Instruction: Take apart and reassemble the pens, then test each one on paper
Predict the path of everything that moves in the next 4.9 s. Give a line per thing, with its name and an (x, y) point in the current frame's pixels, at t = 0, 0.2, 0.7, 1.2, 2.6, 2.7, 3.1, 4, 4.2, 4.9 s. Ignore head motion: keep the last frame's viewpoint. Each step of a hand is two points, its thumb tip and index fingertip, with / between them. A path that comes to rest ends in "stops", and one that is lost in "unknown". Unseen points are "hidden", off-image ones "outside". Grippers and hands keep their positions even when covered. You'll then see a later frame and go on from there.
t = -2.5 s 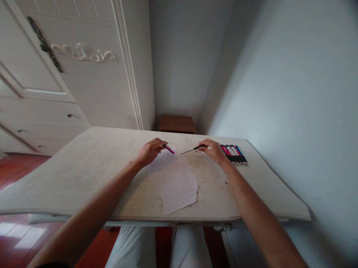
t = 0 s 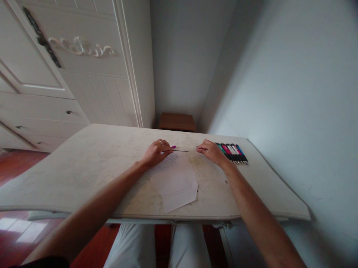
left hand: (173, 152)/(174, 152) (172, 153)/(173, 153) (163, 143)/(159, 146) (152, 132)/(144, 145) (163, 143)/(164, 147) (165, 145)/(166, 148) (164, 144)/(165, 148) (176, 153)/(177, 148) (178, 157)/(181, 153) (171, 150)/(172, 151)
right hand: (197, 149)/(196, 151) (201, 150)/(199, 152) (211, 136)/(214, 147) (215, 135)/(218, 150) (195, 149)/(195, 154) (193, 152)/(193, 155) (193, 157)/(192, 158) (186, 153)/(185, 154) (182, 154)/(181, 155) (184, 155)/(182, 152)

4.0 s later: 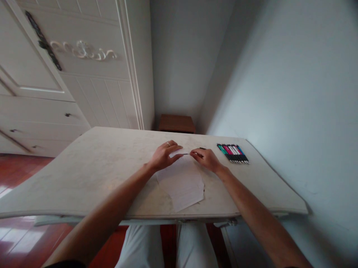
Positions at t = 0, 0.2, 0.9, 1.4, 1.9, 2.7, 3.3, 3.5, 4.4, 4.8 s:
left hand: (182, 154)/(183, 149) (184, 158)/(186, 154) (176, 151)/(177, 152) (173, 149)/(173, 150) (172, 151)/(172, 152) (173, 151)/(173, 152) (176, 153)/(177, 154) (176, 153)/(178, 152) (176, 150)/(176, 151) (174, 149)/(174, 150)
right hand: (191, 154)/(189, 155) (188, 155)/(186, 156) (188, 156)/(186, 153) (191, 156)/(190, 158) (192, 153)/(192, 155) (192, 154)/(191, 156) (192, 156)/(191, 157) (192, 154)/(192, 156) (194, 148)/(195, 144) (207, 151)/(207, 152)

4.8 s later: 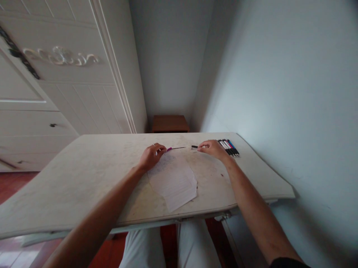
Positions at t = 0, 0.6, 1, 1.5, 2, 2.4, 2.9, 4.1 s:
right hand: (198, 149)/(199, 150) (193, 150)/(192, 151) (192, 150)/(191, 151) (191, 151)/(190, 152) (191, 151)/(190, 152) (191, 151)/(190, 152) (190, 152)/(189, 154) (188, 152)/(186, 154)

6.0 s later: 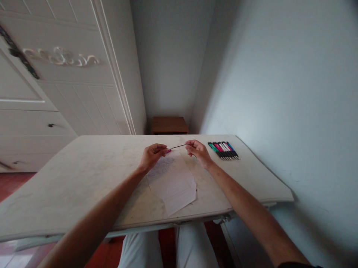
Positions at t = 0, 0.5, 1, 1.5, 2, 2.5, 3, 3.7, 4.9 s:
left hand: (169, 150)/(166, 148) (169, 151)/(166, 148) (170, 153)/(167, 148) (165, 154)/(161, 151) (160, 149)/(161, 148) (160, 147)/(162, 147) (161, 148)/(162, 148) (167, 152)/(168, 151) (169, 154)/(170, 154)

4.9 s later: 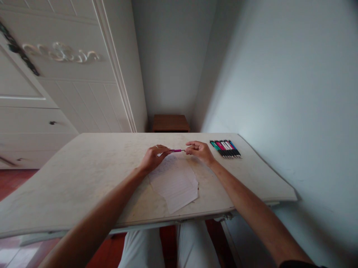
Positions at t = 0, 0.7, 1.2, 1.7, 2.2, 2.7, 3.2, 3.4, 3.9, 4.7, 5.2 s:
black pen grip section: hidden (195, 147) (197, 147) (195, 142) (192, 145) (186, 149) stops
right hand: (186, 151)/(186, 145) (196, 149)/(194, 137) (201, 148)/(200, 147) (198, 143)/(197, 142) (196, 145)/(193, 145) (189, 150)/(187, 149) (188, 148)/(187, 148) stops

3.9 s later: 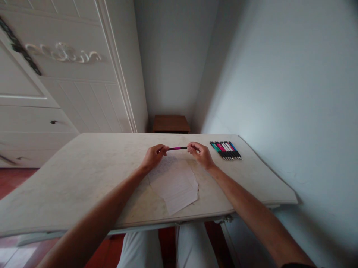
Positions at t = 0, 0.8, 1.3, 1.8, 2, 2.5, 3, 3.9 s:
left hand: (168, 147)/(167, 153) (170, 150)/(168, 148) (169, 148)/(168, 150) (168, 147)/(168, 152) (171, 151)/(169, 146) (169, 149)/(168, 149) (169, 147)/(168, 151) (170, 150)/(170, 148)

